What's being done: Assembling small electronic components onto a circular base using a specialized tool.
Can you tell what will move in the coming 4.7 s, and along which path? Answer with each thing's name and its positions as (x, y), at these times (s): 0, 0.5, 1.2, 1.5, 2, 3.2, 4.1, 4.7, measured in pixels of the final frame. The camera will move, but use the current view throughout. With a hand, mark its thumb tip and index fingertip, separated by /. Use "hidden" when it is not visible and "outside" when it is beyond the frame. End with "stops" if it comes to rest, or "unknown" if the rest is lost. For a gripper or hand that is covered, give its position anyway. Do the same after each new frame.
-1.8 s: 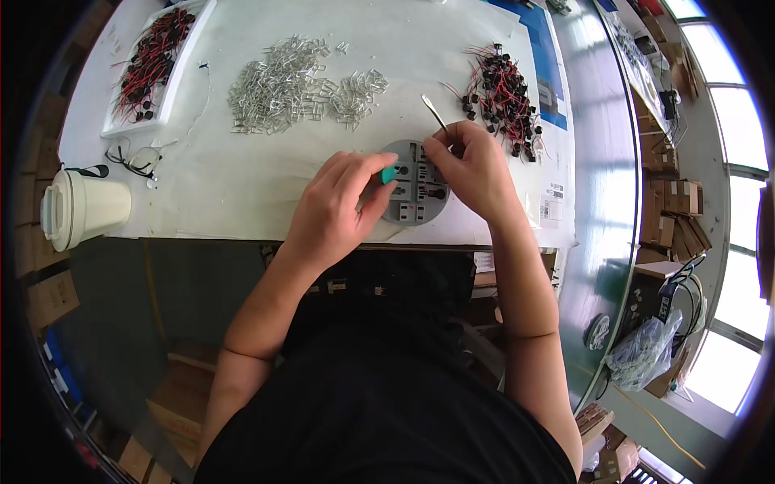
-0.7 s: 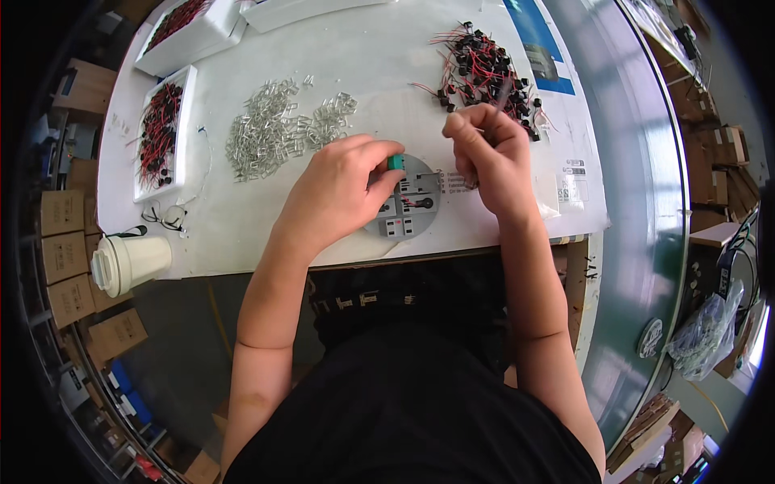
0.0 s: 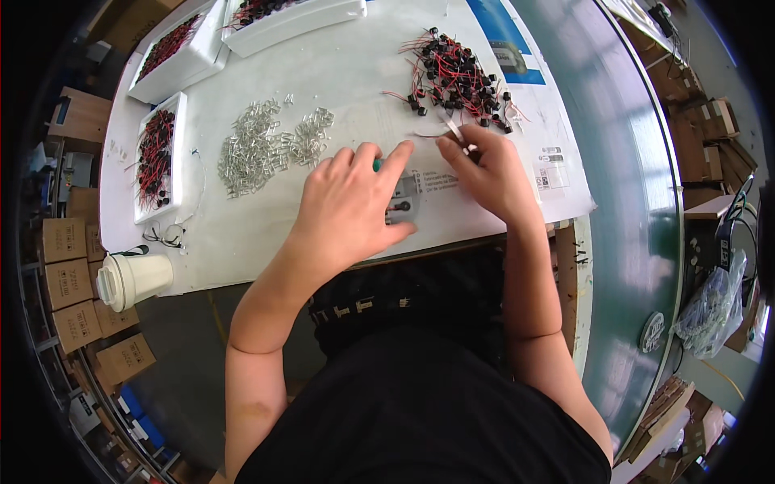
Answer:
round gray plastic base: (392, 197) (354, 215) (364, 203) (365, 202) (367, 201) (367, 203) (363, 203) (406, 175)
slim metal hand tool: (461, 139) (491, 137) (416, 183) (380, 207) (380, 207) (371, 213) (374, 204) hidden
small green plastic block: (377, 165) (338, 189) hidden hidden hidden hidden hidden (332, 203)
left hand: (398, 217)/(400, 159) (371, 230)/(368, 170) (381, 247)/(333, 176) (380, 246)/(335, 169) (380, 244)/(336, 169) (384, 247)/(339, 169) (380, 249)/(336, 168) (341, 213)/(340, 193)
right hand: (441, 144)/(445, 151) (468, 132)/(460, 146) (427, 167)/(433, 185) (387, 209)/(415, 209) (388, 212)/(409, 207) (392, 215)/(400, 211) (394, 207)/(411, 201) (446, 176)/(443, 144)

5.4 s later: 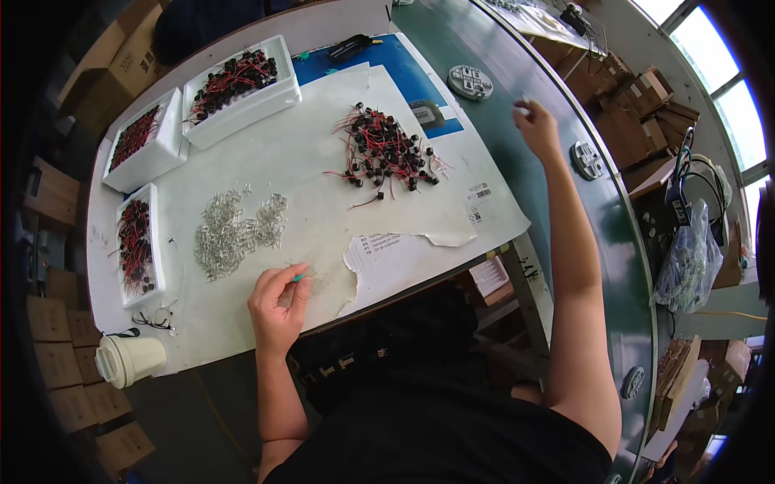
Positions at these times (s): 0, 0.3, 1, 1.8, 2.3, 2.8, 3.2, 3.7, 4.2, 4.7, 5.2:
round gray plastic base: (470, 82) (482, 81) (331, 269) (323, 270) (323, 270) (339, 262) (333, 263) (334, 260) (337, 270) stops
slim metal hand tool: hidden hidden (392, 178) (386, 244) (403, 248) (361, 262) (364, 275) (383, 245) (313, 167) (310, 164) (268, 157)
small green plastic block: (298, 277) (302, 275) hidden hidden (306, 281) (328, 281) (315, 246) (319, 240) (315, 248) (290, 257) (296, 267)
black buzzer with red wires: (380, 195) (380, 195) (391, 189) (334, 271) (352, 263) (360, 267) stops
left hand: (306, 279)/(302, 267) (310, 282)/(301, 265) (354, 298)/(324, 247) (325, 281)/(321, 271) (323, 278)/(320, 278) (335, 278)/(327, 273) (342, 270)/(317, 235) (350, 268)/(317, 229) (355, 287)/(315, 237) (318, 268)/(292, 244) (310, 267)/(301, 254)
right hand: (519, 112)/(522, 107) (483, 98)/(487, 93) (391, 192)/(387, 184) (349, 275)/(343, 261) (366, 267)/(358, 254) (371, 271)/(370, 266) (366, 266)/(373, 265) (357, 236)/(354, 260) (301, 189)/(303, 182) (310, 188)/(310, 179) (286, 173)/(288, 164)

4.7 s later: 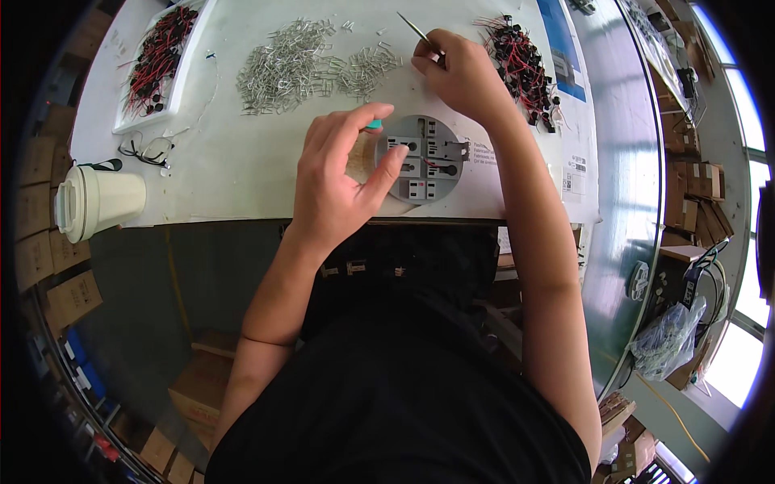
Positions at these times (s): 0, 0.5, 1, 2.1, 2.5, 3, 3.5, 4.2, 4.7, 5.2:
round gray plastic base: (420, 160) (420, 160) (419, 160) (419, 159) (427, 161) (434, 160) (425, 144) (422, 153) stops
slim metal hand tool: (426, 40) (373, 12) (475, 69) (486, 82) (496, 85) (489, 89) (508, 103) (420, 161) stops
small green plastic block: (374, 123) (370, 139) hidden (378, 131) (417, 125) (425, 128) hidden hidden hidden hidden
left hand: (401, 151)/(387, 110) (387, 147)/(384, 127) (414, 190)/(407, 117) (409, 170)/(392, 113) (416, 136)/(415, 115) (429, 152)/(431, 110) (423, 185)/(428, 108) (413, 206)/(387, 119) stops
right hand: (413, 63)/(416, 55) (387, 37)/(391, 30) (448, 95)/(456, 99) (461, 85)/(465, 108) (476, 83)/(473, 117) (473, 86)/(466, 112) (515, 87)/(487, 102) (436, 164)/(460, 172) stops

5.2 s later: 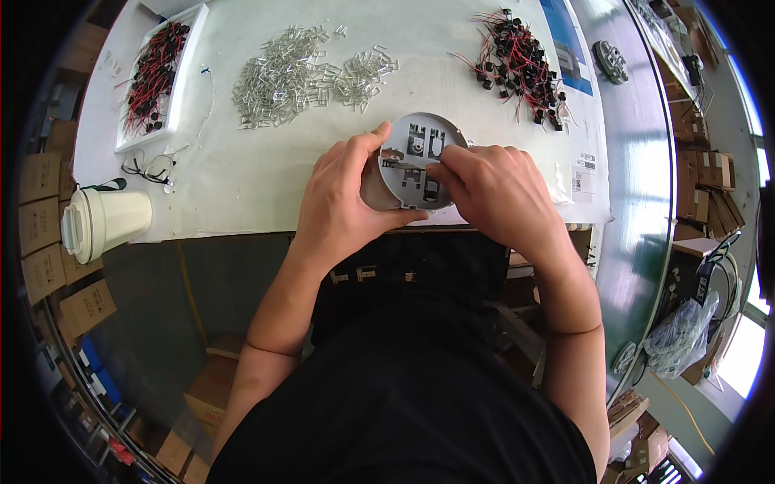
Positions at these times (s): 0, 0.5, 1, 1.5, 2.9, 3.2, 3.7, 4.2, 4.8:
round gray plastic base: (423, 161) (419, 160) (419, 161) (425, 171) (670, 214) stops
round gray plastic base: (609, 62) (609, 62) (609, 62) (609, 62) (574, 86) (405, 168) (394, 170) (397, 169) (400, 166)
slim metal hand tool: (420, 167) (411, 164) (411, 165) (432, 152) hidden (483, 119) (413, 60) (452, 54) (423, 82)
left hand: (419, 215)/(386, 129) (419, 212)/(387, 126) (421, 215)/(387, 127) (404, 211)/(386, 132) (386, 184)/(369, 131) (408, 202)/(397, 122) (408, 207)/(401, 125) (411, 207)/(397, 120) (411, 206)/(393, 120)
right hand: (436, 172)/(462, 179) (432, 168)/(455, 176) (437, 169)/(454, 175) (439, 177)/(455, 162) (584, 127)/(584, 122) (458, 131)/(453, 113) (411, 76)/(416, 63) (434, 89)/(437, 85) (421, 119)/(433, 97)

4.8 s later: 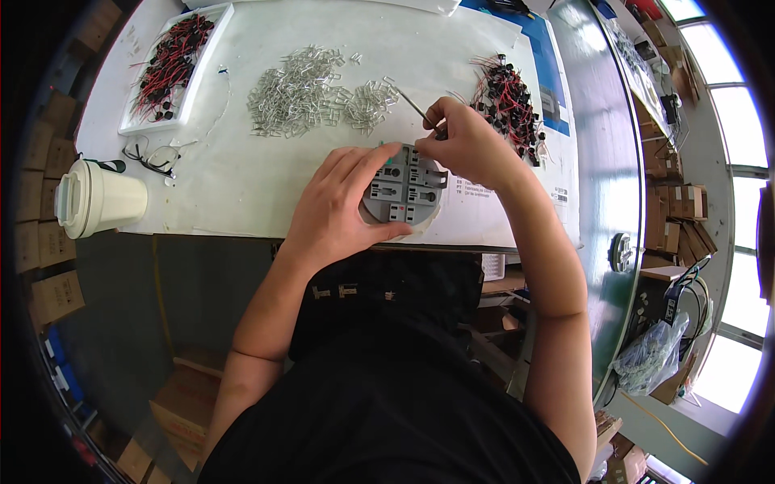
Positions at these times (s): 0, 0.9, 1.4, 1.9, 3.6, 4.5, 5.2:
slim metal hand tool: (423, 115) (432, 118) (426, 136) (463, 123) (489, 186) (472, 190) (499, 203)
small green plastic block: hidden hidden (387, 161) (387, 154) (422, 158) stops
left hand: (403, 226)/(397, 146) (404, 226)/(398, 147) (400, 229)/(398, 147) (399, 174)/(391, 134) (439, 194)/(431, 190) (411, 193)/(405, 192) (434, 202)/(427, 200)
right hand: (417, 148)/(429, 130) (410, 151)/(431, 147) (417, 159)/(427, 160) (436, 133)/(433, 144) (451, 203)/(452, 184) (444, 203)/(444, 188) (448, 214)/(454, 201)

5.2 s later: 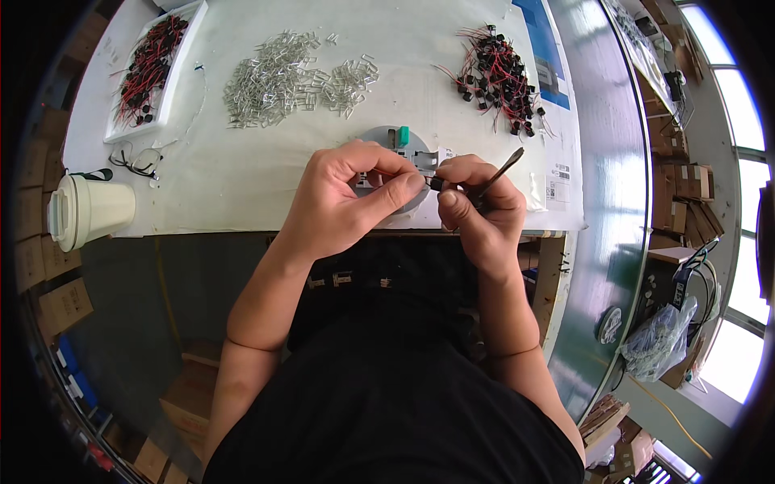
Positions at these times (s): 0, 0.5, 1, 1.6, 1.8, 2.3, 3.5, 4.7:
round gray plastic base: (395, 169) (395, 168) (394, 169) (399, 170) (393, 173) (374, 174) (405, 161) (407, 163)
slim metal hand tool: (492, 180) (426, 172) (425, 194) (477, 157) (434, 184) (453, 156) (399, 167) (400, 170)
small green plastic block: (403, 136) (403, 136) (403, 136) (403, 136) (403, 136) (336, 170) hidden hidden
black buzzer with red wires: (436, 183) (424, 178) (417, 178) hidden hidden hidden hidden hidden
left hand: (417, 182)/(411, 180) (391, 174)/(387, 169) (405, 195)/(395, 127) (404, 204)/(400, 123) (401, 203)/(402, 117) (395, 204)/(369, 131) (399, 210)/(383, 117) (398, 209)/(390, 118)
right hand: (435, 194)/(441, 179) (435, 184)/(432, 167) (434, 195)/(423, 174) (448, 129)/(421, 168) (421, 139)/(407, 172) (470, 158)/(457, 176) (412, 169)/(443, 179) (414, 174)/(443, 181)

